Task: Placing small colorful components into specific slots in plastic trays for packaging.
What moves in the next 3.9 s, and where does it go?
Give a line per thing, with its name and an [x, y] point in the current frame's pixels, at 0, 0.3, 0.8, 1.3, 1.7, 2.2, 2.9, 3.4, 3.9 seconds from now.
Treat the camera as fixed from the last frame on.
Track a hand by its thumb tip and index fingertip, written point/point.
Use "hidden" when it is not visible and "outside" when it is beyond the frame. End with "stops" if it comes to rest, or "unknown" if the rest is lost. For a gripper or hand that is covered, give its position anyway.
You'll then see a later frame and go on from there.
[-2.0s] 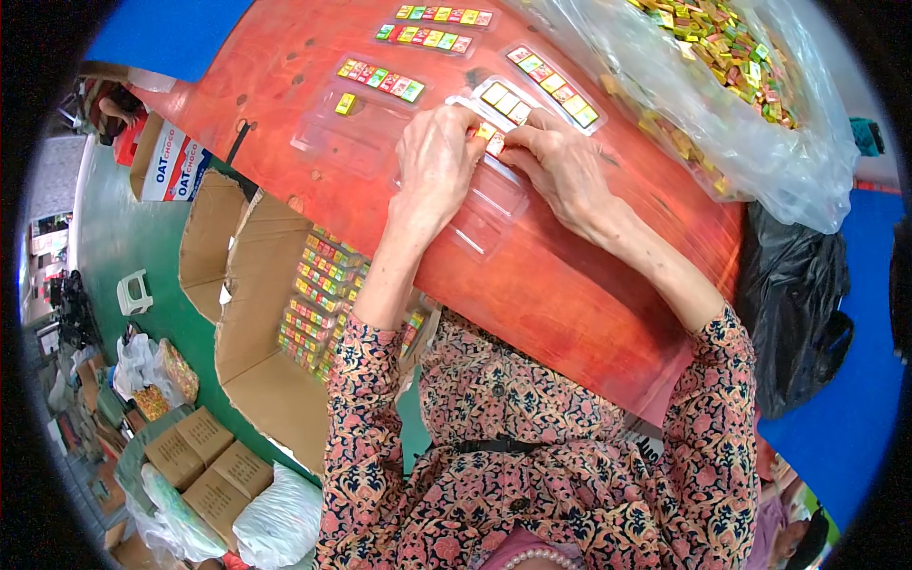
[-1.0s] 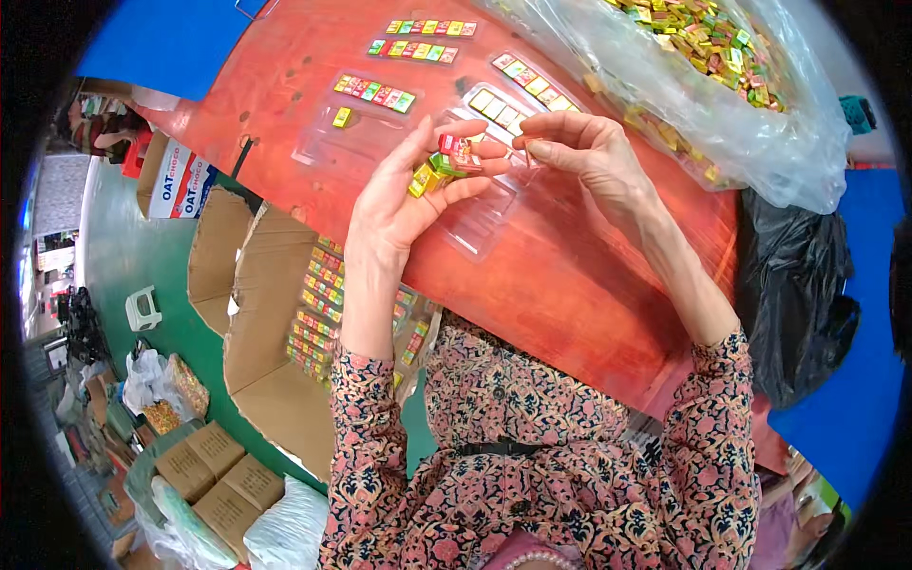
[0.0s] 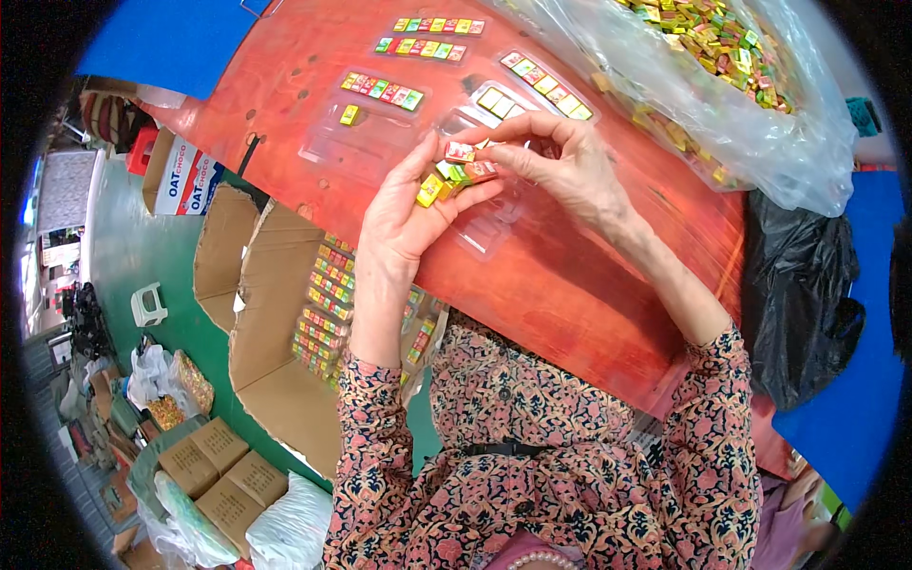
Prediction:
handful of colorful wrapped candies: [453, 174] [450, 190] [423, 180] hidden hidden hidden hidden [448, 142] [451, 158]
green wrapped candy: [457, 174] [466, 183] [530, 162] [524, 172] [520, 172] [509, 183] [511, 173] [521, 175] [521, 175]
left hand: [426, 132]/[468, 133] [436, 138]/[465, 141] [441, 134]/[445, 134] [476, 140]/[469, 136] [479, 142]/[468, 137] [480, 143]/[468, 138] [480, 139]/[472, 131] [457, 100]/[475, 115] [428, 106]/[484, 114]
right hand: [498, 152]/[490, 140] [487, 193]/[462, 161] [532, 169]/[527, 152] [546, 172]/[540, 157] [537, 175]/[531, 159] [535, 180]/[526, 167] [529, 178]/[527, 173] [539, 138]/[537, 136] [495, 135]/[493, 123]

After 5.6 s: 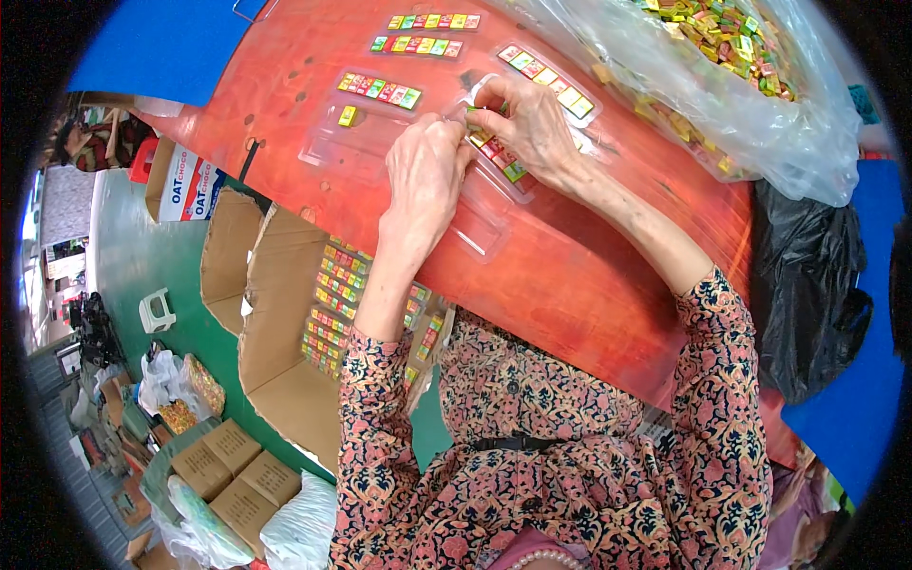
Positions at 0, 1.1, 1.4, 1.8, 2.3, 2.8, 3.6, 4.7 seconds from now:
handful of colorful wrapped candies: hidden hidden [431, 146] [417, 137] [388, 144] [390, 158] [415, 178] hidden
yellow wrapped candy: hidden hidden [428, 159] [400, 156] [373, 165] [373, 181] [411, 192] hidden
left hand: [468, 152]/[459, 139] [474, 147]/[460, 140] [433, 99]/[460, 118] [387, 97]/[444, 101] [354, 110]/[407, 105] [355, 118]/[416, 112] [410, 134]/[441, 134] [506, 158]/[489, 158]
right hand: [475, 116]/[485, 107] [480, 109]/[483, 106] [502, 76]/[488, 79] [493, 86]/[486, 70] [460, 107]/[461, 96] [444, 107]/[445, 100] [552, 166]/[555, 146] [541, 180]/[552, 173]

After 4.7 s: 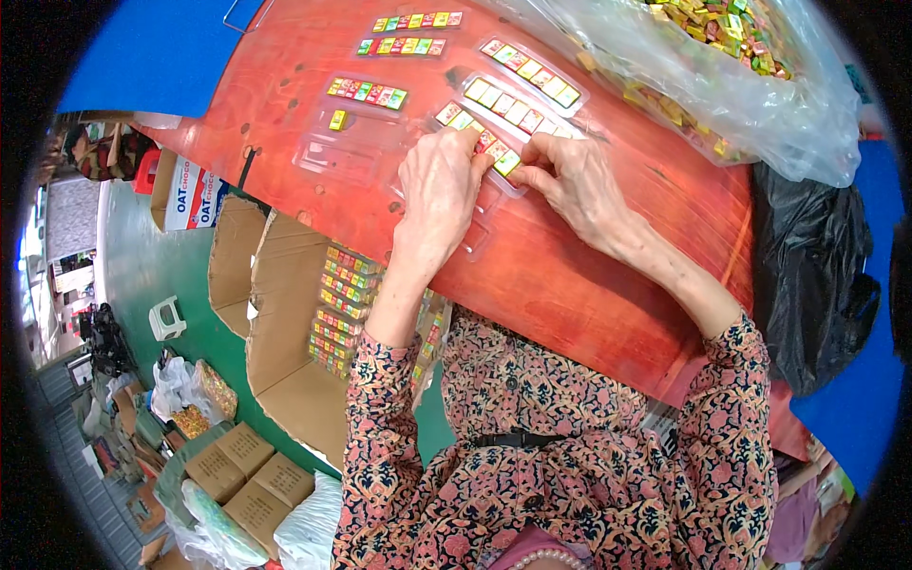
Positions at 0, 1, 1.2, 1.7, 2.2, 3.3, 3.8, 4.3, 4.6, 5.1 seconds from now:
handful of colorful wrapped candies: hidden [447, 166] [450, 165] [459, 163] [468, 161] [482, 207] hidden hidden hidden hidden
yellow wrapped candy: hidden hidden hidden hidden [442, 171] [467, 220] [526, 179] [515, 181] [513, 181] [521, 165]
left hand: [484, 155]/[466, 156] [458, 131]/[466, 142] [494, 155]/[486, 145] [512, 155]/[500, 146] [440, 105]/[493, 130] [426, 137]/[512, 150] [483, 156]/[482, 150] [503, 164]/[495, 159] stops
right hand: [520, 175]/[533, 168] [523, 187]/[531, 170] [523, 186]/[530, 163] [535, 185]/[533, 163] [553, 122]/[541, 125] [485, 218]/[486, 201] [541, 174]/[546, 166] [535, 174]/[532, 165] [533, 168]/[530, 165] [540, 160]/[545, 154]

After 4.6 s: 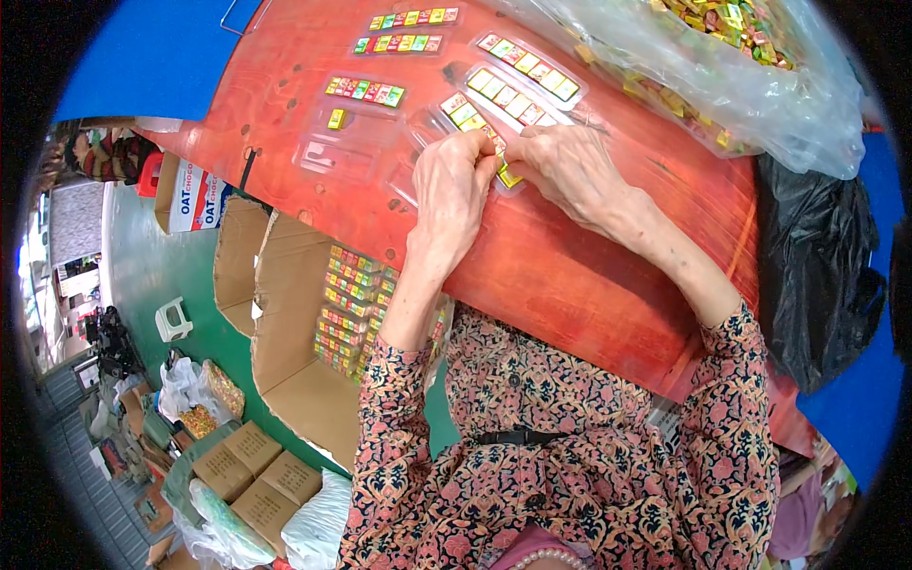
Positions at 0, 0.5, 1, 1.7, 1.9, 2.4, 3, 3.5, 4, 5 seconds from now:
clear plastic slotted tray: [476, 181] [476, 181] [459, 170] [465, 164] [463, 163] [479, 169] stops
yellow wrapped candy: [509, 175] [522, 160] stops
left hand: [497, 156]/[487, 152] [499, 160]/[489, 154] [437, 181]/[429, 178] [426, 224]/[418, 215] [417, 229]/[408, 224] [413, 220]/[405, 220] [423, 179]/[416, 169] [445, 151]/[439, 139] [426, 101]/[422, 94] outside
right hand: [528, 162]/[524, 159] [534, 153]/[540, 147] [527, 190]/[528, 172] [484, 212]/[479, 204] [492, 207]/[485, 199] [464, 164]/[458, 153] [435, 133]/[438, 128] [447, 120]/[453, 118] outside outside

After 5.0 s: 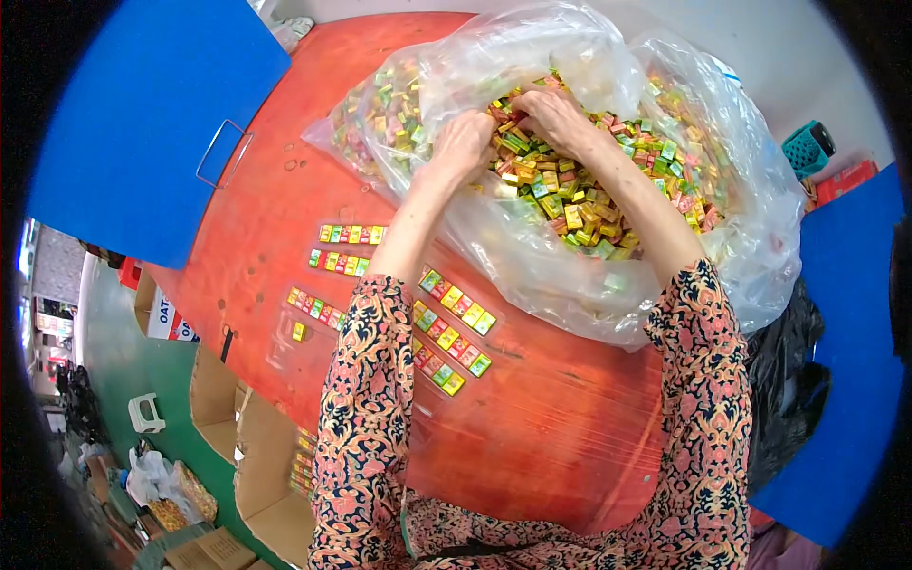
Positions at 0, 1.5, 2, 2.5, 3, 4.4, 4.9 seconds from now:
handful of red, yellow and green candies: hidden hidden hidden [474, 142] [411, 302] [360, 525] [350, 515]
red wrapped candy: hidden hidden hidden hidden [530, 229] [381, 444] [370, 440]
green and white wrapped candy: hidden hidden hidden hidden hidden [350, 512] [334, 499]
left hand: [487, 148]/[483, 139] [528, 144]/[524, 139] [544, 151]/[532, 149] [457, 115]/[473, 123] [374, 262]/[419, 285] [339, 511]/[359, 504] [330, 502]/[349, 491]
right hand: [522, 115]/[514, 107] [544, 207]/[536, 188] [537, 206]/[534, 198] [547, 203]/[543, 192] [511, 270]/[506, 240] [366, 470]/[367, 460] [359, 464]/[360, 462]

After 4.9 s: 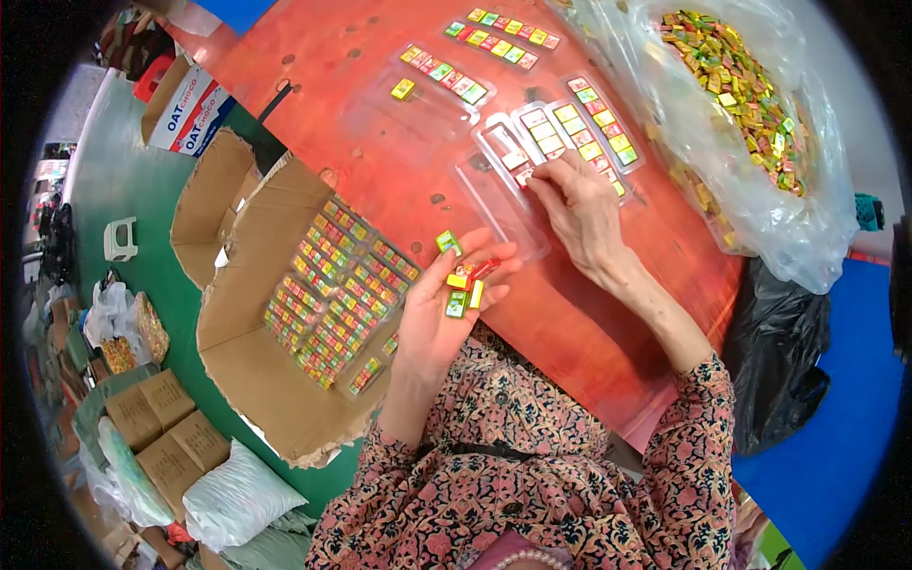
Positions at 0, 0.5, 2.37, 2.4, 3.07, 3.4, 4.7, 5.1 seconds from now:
handful of red, yellow and green candies: [465, 281] [464, 278] [487, 252] [487, 250] [508, 228] [508, 237] [484, 214] [494, 213]
red wrapped candy: [483, 268] [485, 261] [517, 127] [516, 131] [518, 141] hidden hidden hidden
green and white wrapped candy: [447, 242] [452, 233] [482, 197] [483, 193] [505, 173] [523, 171] [508, 130] [508, 130]
left hand: [440, 246]/[484, 231] [439, 241]/[483, 224] [483, 204]/[513, 202] [484, 201]/[514, 199] [503, 175]/[534, 183] [510, 186]/[535, 189] [452, 162]/[507, 161] [483, 172]/[510, 164]
right hand: [540, 180]/[542, 177] [504, 260]/[497, 242] [527, 124]/[528, 120] [525, 124]/[527, 120] [531, 131]/[538, 130] [530, 148]/[524, 147] [516, 185]/[504, 168] [521, 186]/[515, 171]

